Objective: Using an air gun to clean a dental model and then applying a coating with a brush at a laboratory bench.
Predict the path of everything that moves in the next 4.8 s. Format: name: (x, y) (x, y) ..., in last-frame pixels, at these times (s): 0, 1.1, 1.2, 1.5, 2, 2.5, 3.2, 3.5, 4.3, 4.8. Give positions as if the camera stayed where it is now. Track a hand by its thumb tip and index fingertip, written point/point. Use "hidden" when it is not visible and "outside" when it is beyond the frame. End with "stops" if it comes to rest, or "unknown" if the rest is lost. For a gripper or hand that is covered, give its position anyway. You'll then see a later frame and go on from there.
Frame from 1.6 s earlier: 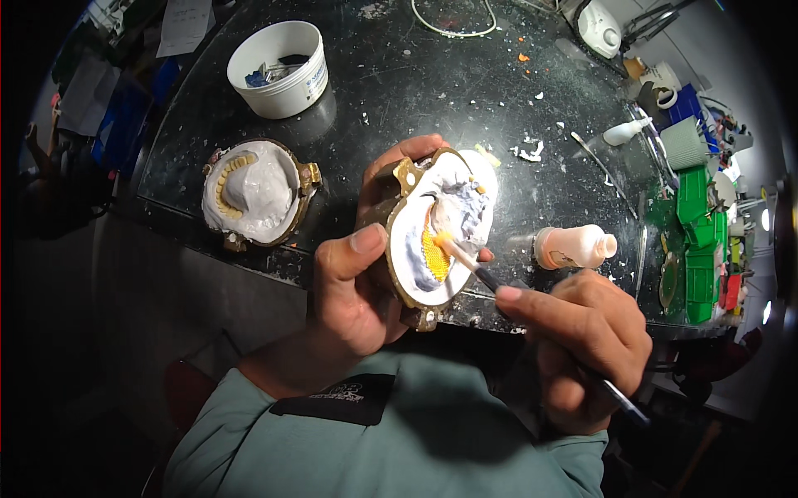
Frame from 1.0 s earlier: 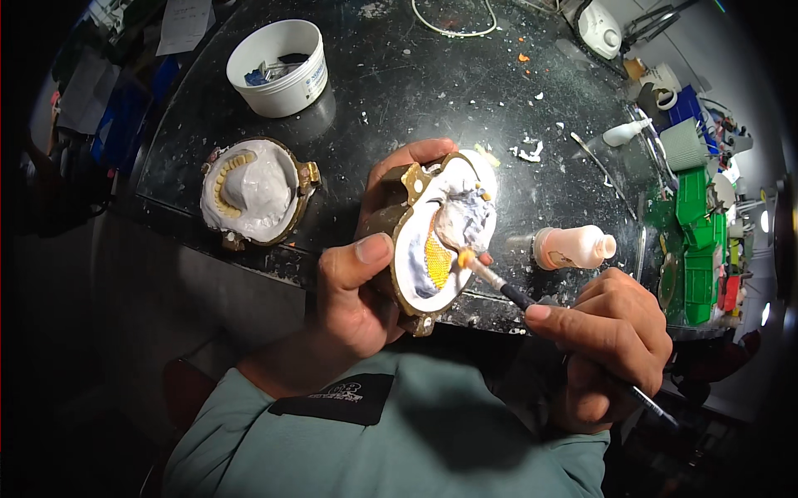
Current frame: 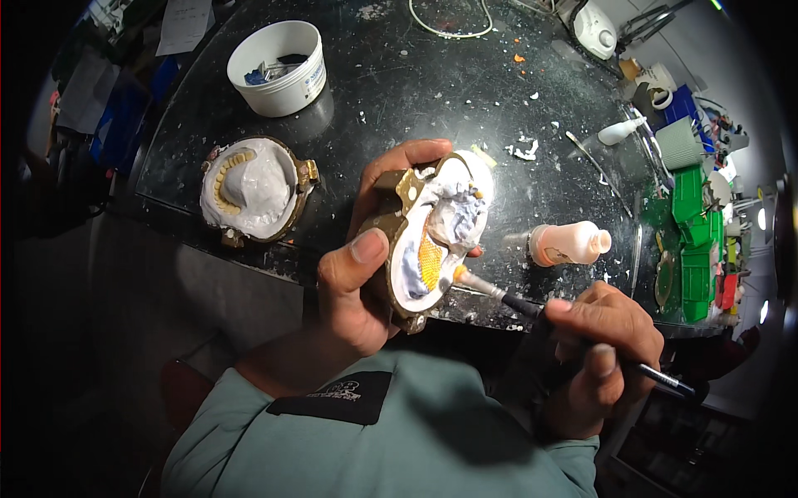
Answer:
brass dental flask half with plaster model and gold mesh: (435, 237) (414, 251) (412, 252) (413, 260) (423, 260) (421, 254) (415, 244) (408, 238) (408, 247) (404, 240)
dark-handled brush with bottle cap collar: (557, 321) (524, 358) (540, 358) (534, 351) (546, 345) (556, 340) (519, 333) (507, 336) (458, 349) (475, 347)
left hand: (375, 235)/(438, 142) (319, 196)/(448, 126) (314, 206)/(449, 124) (314, 225)/(457, 131) (340, 243)/(457, 149) (338, 239)/(456, 150) (322, 188)/(448, 138) (316, 181)/(443, 135) (315, 175)/(462, 146) (328, 167)/(454, 141)
right hand: (585, 361)/(549, 305) (575, 378)/(554, 327) (580, 387)/(560, 339) (554, 402)/(546, 346) (578, 441)/(558, 334) (597, 436)/(573, 327) (546, 440)/(532, 324) (516, 455)/(512, 318) (471, 398)/(452, 338) (498, 452)/(471, 345)

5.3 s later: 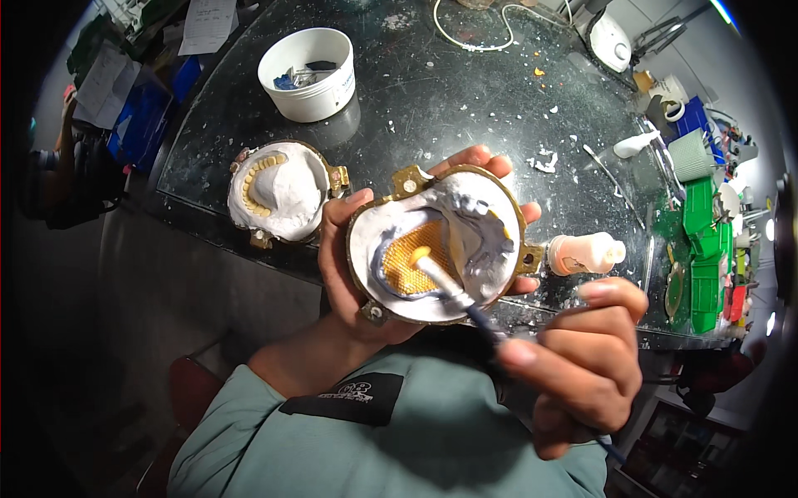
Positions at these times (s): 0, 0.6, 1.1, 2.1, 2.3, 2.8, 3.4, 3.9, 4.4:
brass dental flask half with plaster model and gold mesh: (434, 245) (432, 223) (436, 226) (458, 240) (460, 241) (461, 243) (448, 231) (442, 227) (440, 228)
dark-handled brush with bottle cap collar: (507, 350) (519, 308) (510, 287) (525, 303) (549, 334) (551, 301) (520, 298) (527, 284) (543, 272)
left hand: (361, 177)/(480, 147) (361, 168)/(463, 146) (358, 174)/(454, 146) (401, 195)/(476, 155) (395, 202)/(469, 151) (407, 223)/(468, 152) (390, 174)/(477, 164) (380, 174)/(468, 165) (378, 171)/(492, 177)
right hand: (518, 442)/(503, 349) (511, 377)/(509, 287) (535, 362)/(521, 268) (557, 399)/(522, 312) (605, 432)/(551, 324) (598, 432)/(553, 286) (523, 393)/(521, 289) (533, 383)/(525, 273) (533, 316)/(548, 249)

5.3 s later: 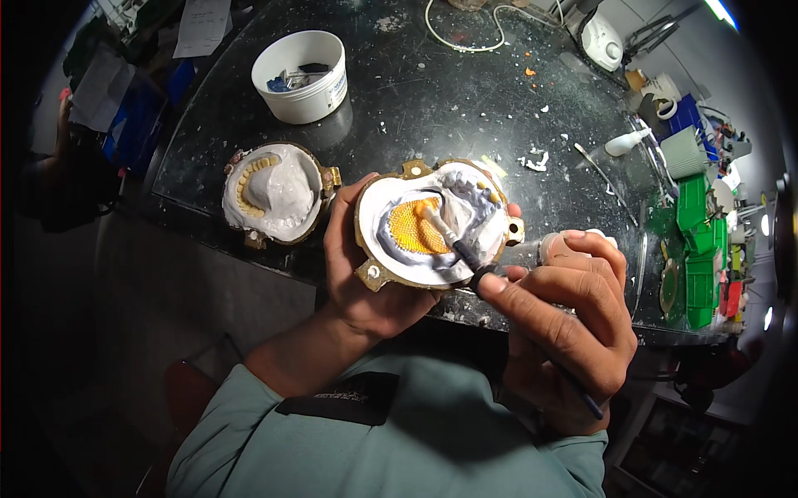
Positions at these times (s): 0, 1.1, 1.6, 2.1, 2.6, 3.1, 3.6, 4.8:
brass dental flask half with plaster model and gold mesh: (431, 225) (437, 240) (438, 256) (433, 250) (433, 246) (436, 247) (436, 247) (424, 233)
dark-handled brush with bottle cap collar: (493, 286) (532, 290) (565, 340) (546, 342) (516, 322) (521, 327) (517, 334) (497, 310)
left hand: (374, 177)/(463, 175) (381, 174)/(484, 157) (360, 192)/(498, 157) (366, 175)/(476, 152) (365, 172)/(473, 152) (373, 193)/(470, 150) (380, 200)/(471, 153) (355, 212)/(417, 139)
right hand: (516, 303)/(494, 277) (543, 328)/(546, 269) (603, 428)/(581, 338) (542, 418)/(554, 317) (531, 426)/(525, 297) (551, 449)/(521, 308) (529, 454)/(505, 324) (531, 370)/(507, 286)

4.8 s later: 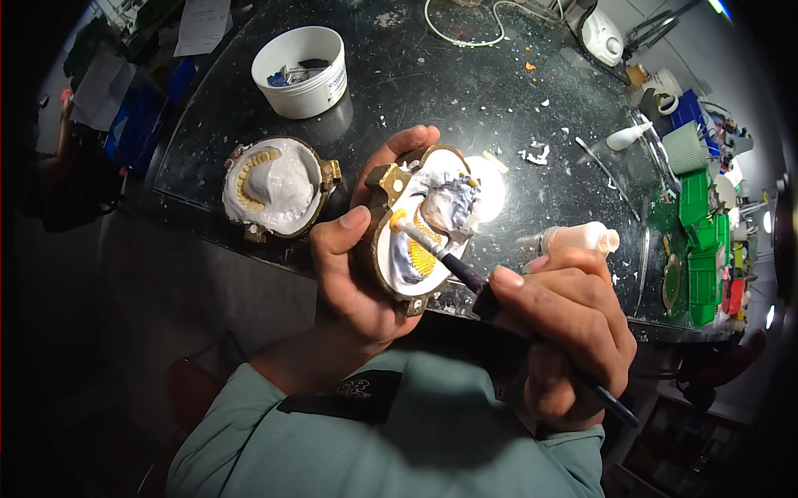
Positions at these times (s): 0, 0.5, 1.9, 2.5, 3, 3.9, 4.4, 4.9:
brass dental flask half with plaster model and gold mesh: (424, 224) (424, 221) (406, 208) (412, 239) (438, 240) (437, 245) (430, 249) (422, 243)
dark-handled brush with bottle cap collar: (497, 300) (553, 321) (569, 323) (638, 272) (583, 331) (528, 334) (535, 332) (494, 336)
left hand: (353, 203)/(416, 131) (347, 195)/(420, 130) (332, 160)/(433, 126) (346, 177)/(454, 140) (363, 197)/(475, 148) (356, 210)/(473, 153) (351, 205)/(482, 160) (344, 183)/(461, 144)
right hand: (533, 361)/(507, 276) (619, 370)/(563, 306) (628, 375)/(593, 311) (691, 311)/(662, 251) (629, 371)/(611, 319) (538, 413)/(538, 326) (579, 341)/(560, 304) (531, 433)/(501, 328)

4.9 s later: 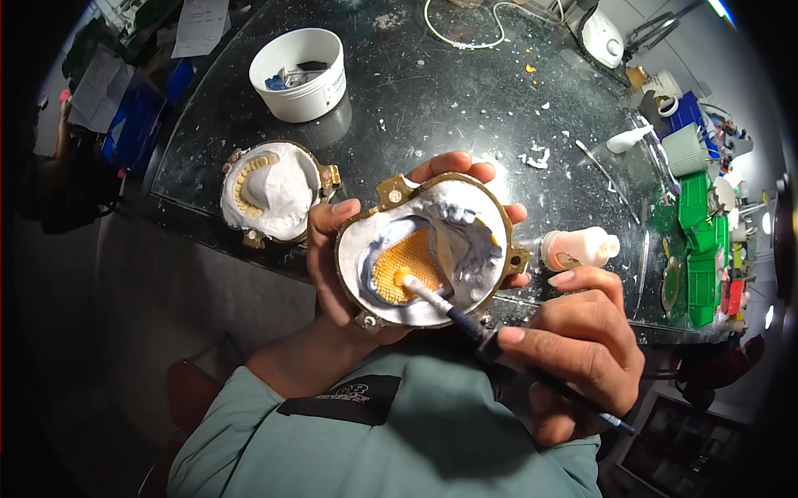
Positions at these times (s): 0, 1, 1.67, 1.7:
brass dental flask half with plaster model and gold mesh: (423, 251) (420, 234) (421, 246) (424, 246)
dark-handled brush with bottle cap collar: (494, 345) (684, 287) (621, 228) (621, 228)
left hand: (345, 192)/(462, 150) (345, 186)/(447, 146) (368, 194)/(473, 149) (372, 195)/(478, 149)
right hand: (530, 440)/(501, 336) (704, 356)/(704, 280) (691, 296)/(713, 246) (712, 313)/(730, 269)

